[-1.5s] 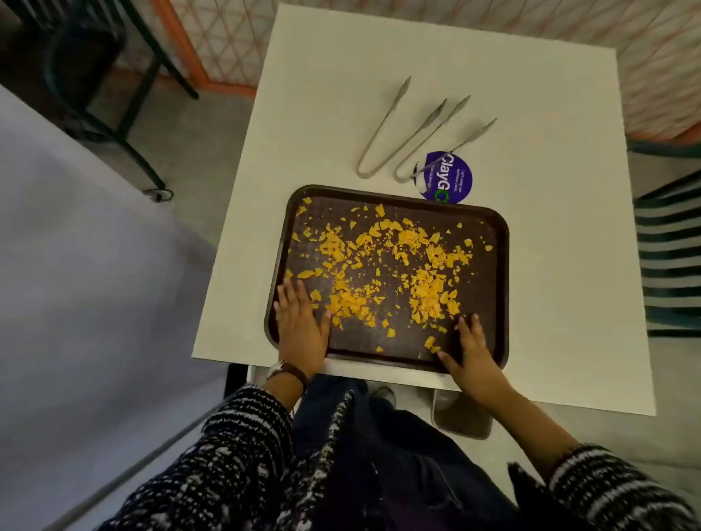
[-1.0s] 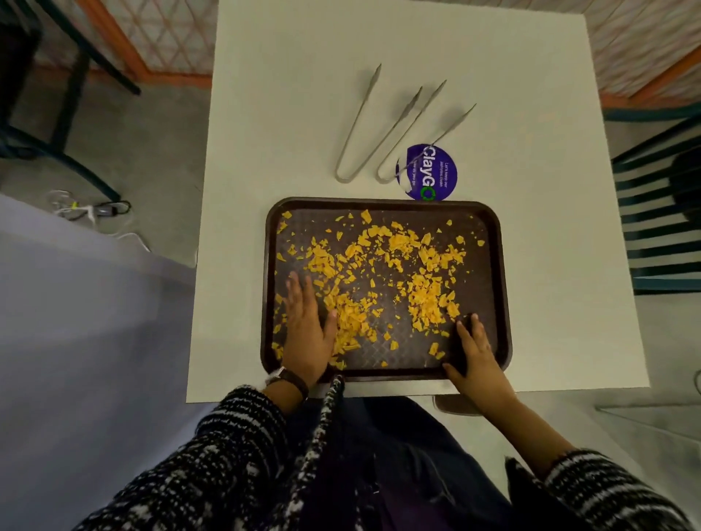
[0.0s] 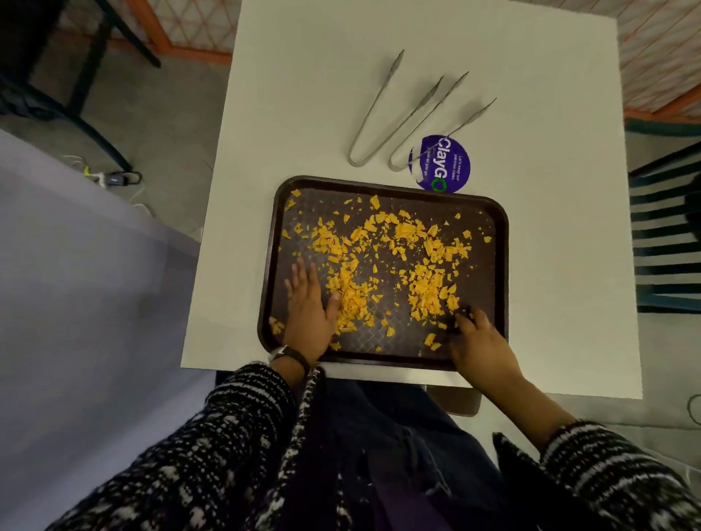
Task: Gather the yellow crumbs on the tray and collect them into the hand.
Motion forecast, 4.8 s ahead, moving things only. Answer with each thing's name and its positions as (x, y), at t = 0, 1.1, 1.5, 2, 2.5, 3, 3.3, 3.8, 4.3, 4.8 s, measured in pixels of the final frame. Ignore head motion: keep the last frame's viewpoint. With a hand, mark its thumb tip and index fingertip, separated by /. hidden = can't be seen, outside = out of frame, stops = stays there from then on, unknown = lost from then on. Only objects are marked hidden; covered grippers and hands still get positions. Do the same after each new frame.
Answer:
left hand: (336, 291)/(310, 260) (330, 302)/(284, 298) (375, 310)/(346, 278) (351, 321)/(303, 310) (364, 323)/(332, 287) (350, 333)/(295, 319) (373, 320)/(356, 286) (278, 270)/(260, 242) (292, 258)/(287, 236) (291, 265)/(285, 241)
right hand: (453, 341)/(457, 314) (436, 303)/(457, 271) (434, 312)/(458, 288) (453, 321)/(477, 293) (452, 333)/(478, 304) (451, 331)/(479, 307) (461, 316)/(484, 291) (438, 249)/(464, 231) (466, 229)/(488, 212) (427, 230)/(432, 207)

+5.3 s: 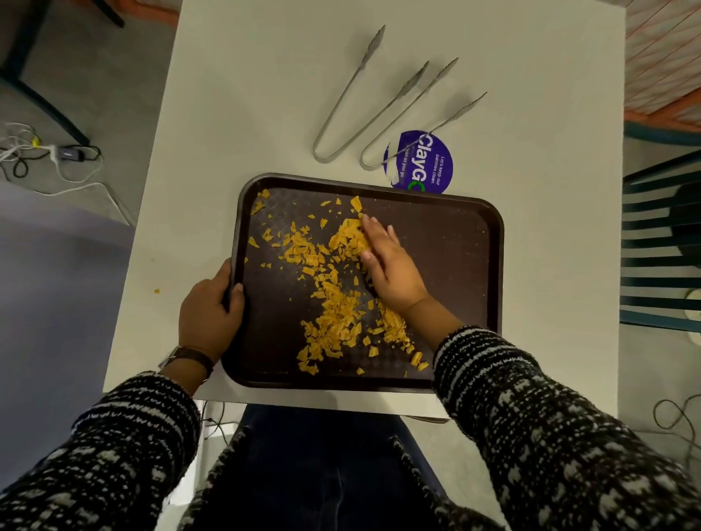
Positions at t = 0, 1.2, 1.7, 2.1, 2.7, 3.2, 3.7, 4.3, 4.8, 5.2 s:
yellow crumbs: (342, 282) (343, 294) (343, 298) (333, 302) (342, 294) (346, 294) (346, 292) (348, 298) (346, 296) (338, 292)
right hand: (364, 247)/(366, 217) (326, 228)/(316, 202) (287, 226)/(277, 197) (328, 251)/(319, 235) (379, 268)/(379, 242) (382, 292)/(397, 265) (374, 291)/(401, 282) (396, 363)/(407, 293) (397, 374)/(398, 307) (342, 337)/(355, 277)

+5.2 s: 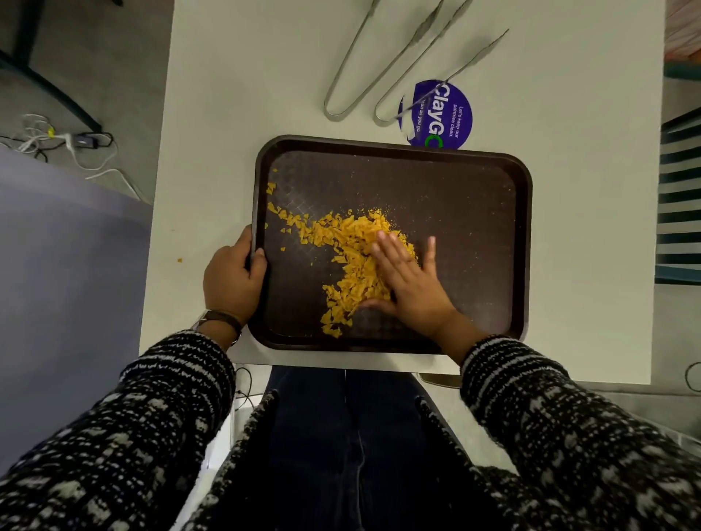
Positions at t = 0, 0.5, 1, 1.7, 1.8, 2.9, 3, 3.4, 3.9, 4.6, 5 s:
yellow crumbs: (357, 254) (367, 259) (367, 261) (369, 261) (379, 263) (371, 262) (369, 262) (381, 259) (380, 255) stops
left hand: (259, 247)/(256, 226) (307, 212)/(296, 170) (347, 229)/(322, 191) (340, 219)/(311, 188) (371, 236)/(354, 199) (329, 337)/(333, 258) (323, 332)/(333, 256) (376, 298)/(369, 218) (385, 315)/(378, 243) (374, 291)/(350, 218) (358, 249)/(328, 209)
right hand: (364, 299)/(373, 237) (489, 281)/(505, 254) (511, 306)/(516, 255) (513, 303)/(514, 255) (513, 303)/(515, 256) (513, 300)/(515, 256) (513, 300)/(515, 255) (514, 301)/(517, 255) (514, 300)/(516, 254) (512, 297)/(511, 256) (423, 264)/(432, 241)

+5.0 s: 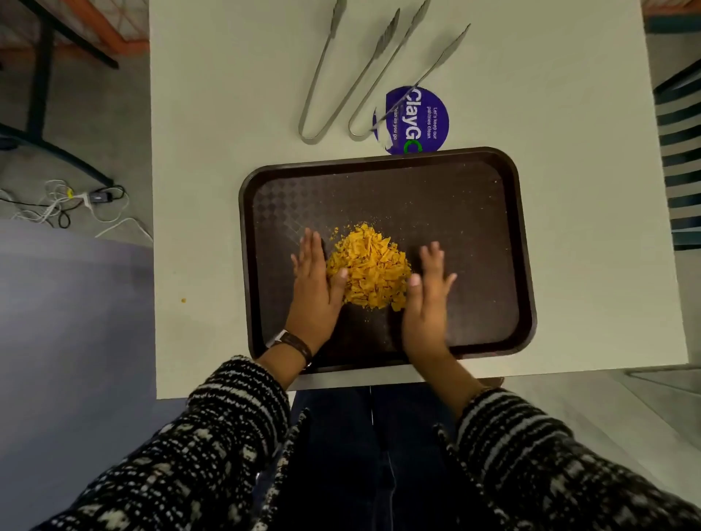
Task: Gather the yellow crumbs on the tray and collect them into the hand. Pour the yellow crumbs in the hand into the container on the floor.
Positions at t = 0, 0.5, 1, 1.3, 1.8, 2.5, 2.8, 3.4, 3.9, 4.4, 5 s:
yellow crumbs: (369, 267) (373, 249) (365, 250) (362, 251) (374, 241) (525, 364) (532, 394) (476, 350) (459, 348) stops
left hand: (347, 266)/(315, 230) (373, 258)/(359, 227) (352, 242)/(351, 223) (344, 237)/(354, 225) (361, 238)/(371, 220) (591, 449)/(583, 411) (580, 428)/(585, 413) (489, 357)/(498, 358) (492, 349)/(488, 348) (485, 346)/(481, 349) (546, 410)/(546, 395)
right hand: (414, 272)/(423, 246) (364, 264)/(384, 240) (368, 243)/(366, 228) (375, 245)/(367, 227) (395, 252)/(383, 228) (620, 455)/(588, 415) (600, 445)/(585, 426) (502, 369)/(499, 361) (510, 355)/(499, 344) (519, 352)/(502, 340) (535, 409)/(516, 398)

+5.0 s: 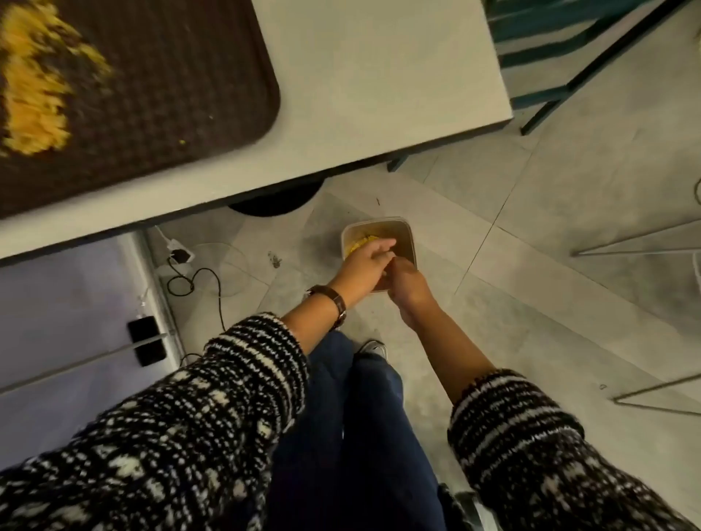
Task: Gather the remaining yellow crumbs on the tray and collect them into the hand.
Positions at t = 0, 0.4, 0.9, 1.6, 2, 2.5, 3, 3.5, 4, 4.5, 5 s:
yellow crumbs: (35, 82) (35, 82) (35, 82) (97, 106) (78, 133) (134, 146) (142, 147) (159, 162) (172, 171) (175, 148) (189, 145)
left hand: (390, 252)/(396, 239) (268, 288)/(289, 253) outside outside outside outside (41, 116)/outside (56, 97)/outside (33, 81)/(26, 46) (6, 40)/outside outside
right hand: (388, 261)/(375, 259) (340, 281)/(330, 255) (59, 168)/(80, 135) outside outside (94, 59)/(131, 24) (31, 28)/(82, 18) outside outside/(3, 41) (24, 29)/(13, 34) outside

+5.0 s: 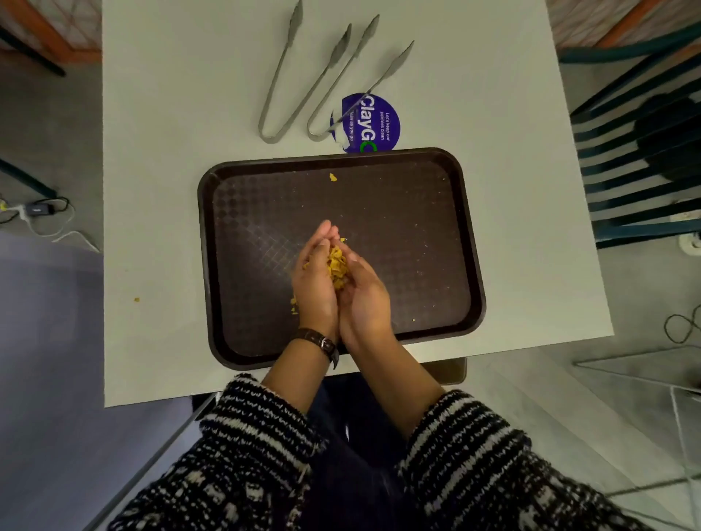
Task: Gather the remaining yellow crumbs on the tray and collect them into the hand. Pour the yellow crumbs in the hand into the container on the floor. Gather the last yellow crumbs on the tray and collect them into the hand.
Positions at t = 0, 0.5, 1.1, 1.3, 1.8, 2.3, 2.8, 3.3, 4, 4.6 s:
yellow crumbs: (337, 266) (426, 301) (460, 372) (444, 354) (419, 340) (419, 340) (419, 340) (419, 340) (419, 340) hidden
left hand: (327, 245)/(331, 226) (476, 314)/(478, 289) (513, 388)/(516, 385) (491, 363)/(487, 364) (446, 340)/(451, 343) (441, 341)/(444, 344) (492, 372)/(480, 367) (544, 472)/(538, 430) (289, 325)/(298, 307) (266, 289)/(273, 272)
right hand: (348, 263)/(330, 247) (508, 324)/(468, 306) (516, 400)/(501, 389) (485, 371)/(472, 362) (460, 344)/(448, 338) (480, 343)/(460, 332) (569, 370)/(521, 354) outside/(632, 428) (366, 299)/(364, 261) (325, 214)/(318, 173)

